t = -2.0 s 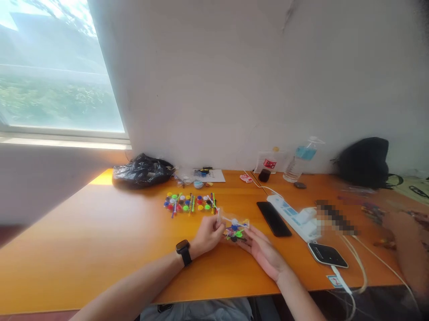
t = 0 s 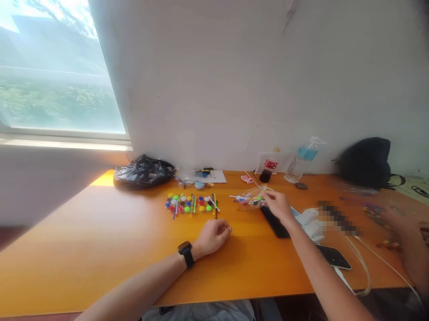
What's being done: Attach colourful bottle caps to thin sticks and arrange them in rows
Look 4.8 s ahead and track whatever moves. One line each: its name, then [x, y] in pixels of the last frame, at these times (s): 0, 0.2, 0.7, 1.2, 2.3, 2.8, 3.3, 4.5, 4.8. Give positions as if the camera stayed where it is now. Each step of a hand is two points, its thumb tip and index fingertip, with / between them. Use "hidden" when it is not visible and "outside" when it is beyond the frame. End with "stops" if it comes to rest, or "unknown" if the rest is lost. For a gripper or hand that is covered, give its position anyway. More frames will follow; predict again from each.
white stick: [237, 198] [230, 196] [228, 193] hidden [221, 203] [225, 211] [226, 227] hidden hidden
white cap: [239, 198] [229, 197] [226, 196] hidden [220, 207] hidden hidden [221, 210] [222, 200]
blue cap: [239, 214] [237, 210] [234, 200] stops
green stick: hidden [246, 193] [249, 202] stops
red stick with cap: [236, 218] [235, 214] [232, 204] hidden hidden hidden hidden hidden hidden
left hand: [231, 228]/[229, 234] [231, 229]/[229, 235] [232, 232]/[231, 236] [234, 236]/[232, 241] [220, 212]/[221, 202] [222, 218]/[224, 217] [223, 224]/[225, 224] [218, 214]/[219, 214] [218, 217]/[220, 217]
right hand: [261, 192]/[259, 195] [257, 184]/[255, 187] [240, 163]/[234, 157] [222, 195]/[221, 195] [223, 207]/[224, 203] [221, 215]/[224, 211] [220, 220]/[220, 219] [221, 209]/[223, 210] [229, 204]/[228, 206]

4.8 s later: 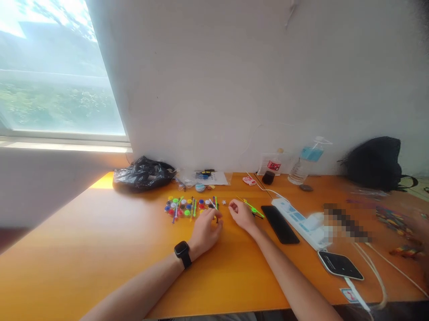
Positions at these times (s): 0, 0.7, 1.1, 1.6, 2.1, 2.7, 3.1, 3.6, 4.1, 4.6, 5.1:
red stick with cap: hidden hidden hidden hidden hidden [246, 217] [251, 209] stops
left hand: [219, 221]/[221, 220] [220, 226]/[223, 227] [221, 227]/[224, 228] [224, 230]/[227, 232] [231, 249]/[234, 252] [231, 251]/[235, 254] [230, 250]/[235, 254] [226, 225]/[224, 213] [223, 224]/[226, 225] [222, 232]/[228, 228] [224, 232]/[229, 228]
right hand: [230, 207]/[229, 209] [230, 206]/[227, 201] [230, 206]/[225, 198] [226, 208]/[225, 211] [224, 202]/[222, 203] [249, 218]/[247, 210] [249, 202]/[249, 205] [219, 206]/[218, 212] [225, 222]/[222, 216] [228, 228]/[226, 221] [229, 227]/[226, 221]

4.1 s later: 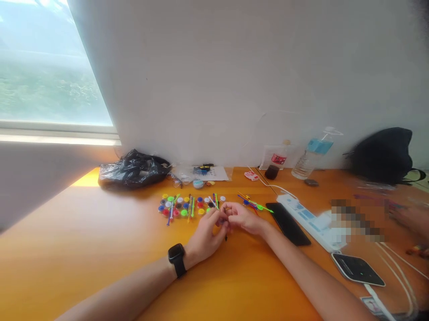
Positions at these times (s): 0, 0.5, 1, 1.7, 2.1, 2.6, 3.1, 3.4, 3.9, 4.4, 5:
black stick: [226, 232] [227, 232] [228, 233] [228, 232] [238, 218] [239, 216] stops
black cap: [225, 221] [225, 225] [227, 224] [224, 224] [226, 226] [226, 210] stops
blue stick: [245, 201] [245, 201] [245, 201] [245, 201] [244, 200] [244, 198] [243, 197] [242, 196] [221, 218] [225, 216] [221, 210]
blue cap: [246, 202] [246, 202] [246, 202] [246, 202] hidden hidden hidden hidden [220, 215] [223, 222] [219, 215]
left hand: [224, 224]/[227, 225] [223, 233]/[230, 229] [225, 232]/[231, 229] [225, 228]/[228, 228] [224, 230]/[228, 229] [223, 223]/[224, 214] [221, 228]/[226, 223] [222, 228]/[227, 222] [222, 217]/[221, 212] [226, 226]/[226, 223] [221, 219]/[221, 215]
right hand: [226, 222]/[223, 215] [230, 228]/[227, 221] [231, 227]/[228, 221] [223, 221]/[230, 218] [233, 207]/[232, 201] [221, 215]/[222, 211] [243, 198]/[244, 200] [241, 195]/[242, 199] [220, 209]/[220, 213] [227, 202]/[228, 209] [231, 199]/[223, 211]

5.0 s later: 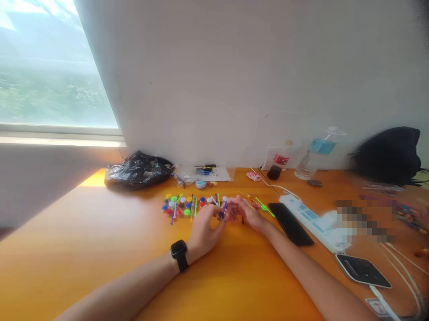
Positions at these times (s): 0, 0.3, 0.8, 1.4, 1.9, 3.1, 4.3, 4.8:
blue stick: [223, 210] [226, 208] [227, 214] [230, 222] [243, 201] stops
blue cap: [221, 215] [221, 213] [226, 218] [228, 220] [229, 224] [226, 219] [219, 217] [216, 220]
left hand: [223, 219]/[224, 215] [223, 216]/[224, 214] [228, 224]/[232, 219] [229, 224]/[232, 223] [229, 226]/[228, 224] [224, 223]/[226, 219] [245, 291]/[235, 282] [241, 280]/[236, 273]
right hand: [233, 199]/[225, 211] [225, 213]/[224, 209] [230, 221]/[228, 215] [230, 220]/[230, 216] [238, 194]/[236, 196] [227, 218]/[227, 217] [223, 223]/[218, 215] [216, 223]/[213, 218]

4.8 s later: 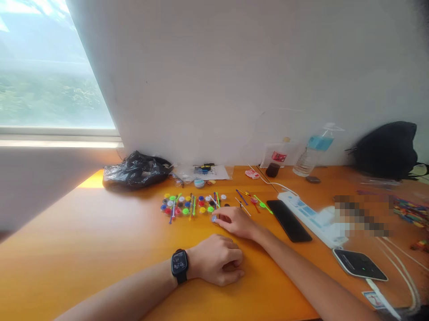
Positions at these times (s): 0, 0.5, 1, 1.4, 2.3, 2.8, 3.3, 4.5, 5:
blue cap: [214, 218] [215, 220] [215, 218] [214, 216] [215, 216] [214, 216] [214, 218] [226, 211] [229, 210]
left hand: [240, 277]/[235, 270] [239, 271]/[233, 267] stops
right hand: [215, 221]/[212, 216] [215, 221]/[215, 223] [215, 223]/[214, 223] [215, 223]/[213, 221] [214, 224]/[213, 221] [214, 224]/[213, 222] [213, 224]/[211, 222] [226, 207]/[226, 210] [240, 196]/[242, 199]

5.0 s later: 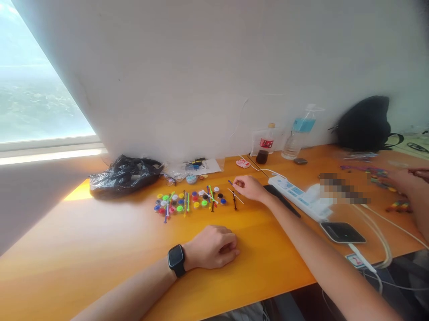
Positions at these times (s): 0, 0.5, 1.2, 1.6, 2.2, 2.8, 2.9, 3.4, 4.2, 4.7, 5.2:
green stick: hidden hidden [253, 188] [245, 185] [223, 206] [217, 206] [217, 206] [217, 209] [214, 207] [217, 207] hidden
green cap: hidden hidden [252, 188] [245, 186] [223, 204] [218, 209] [219, 210] [218, 212] [214, 210] [216, 207] [218, 209]
left hand: [237, 254]/[231, 252] [237, 254]/[232, 252] [238, 253]/[232, 251] [227, 226]/[229, 220] [223, 216]/[223, 210] [217, 212]/[220, 208] [217, 212]/[220, 207] [219, 213]/[221, 212] [218, 208]/[216, 207] stops
right hand: [233, 186]/[235, 189] [239, 184]/[243, 187] [246, 175]/[245, 178] [238, 172]/[237, 173] [216, 192]/[216, 195] [210, 198]/[214, 207] [211, 198]/[214, 206] [210, 202]/[213, 210] [214, 198]/[211, 200] [216, 209]/[216, 204] [231, 187]/[229, 186]

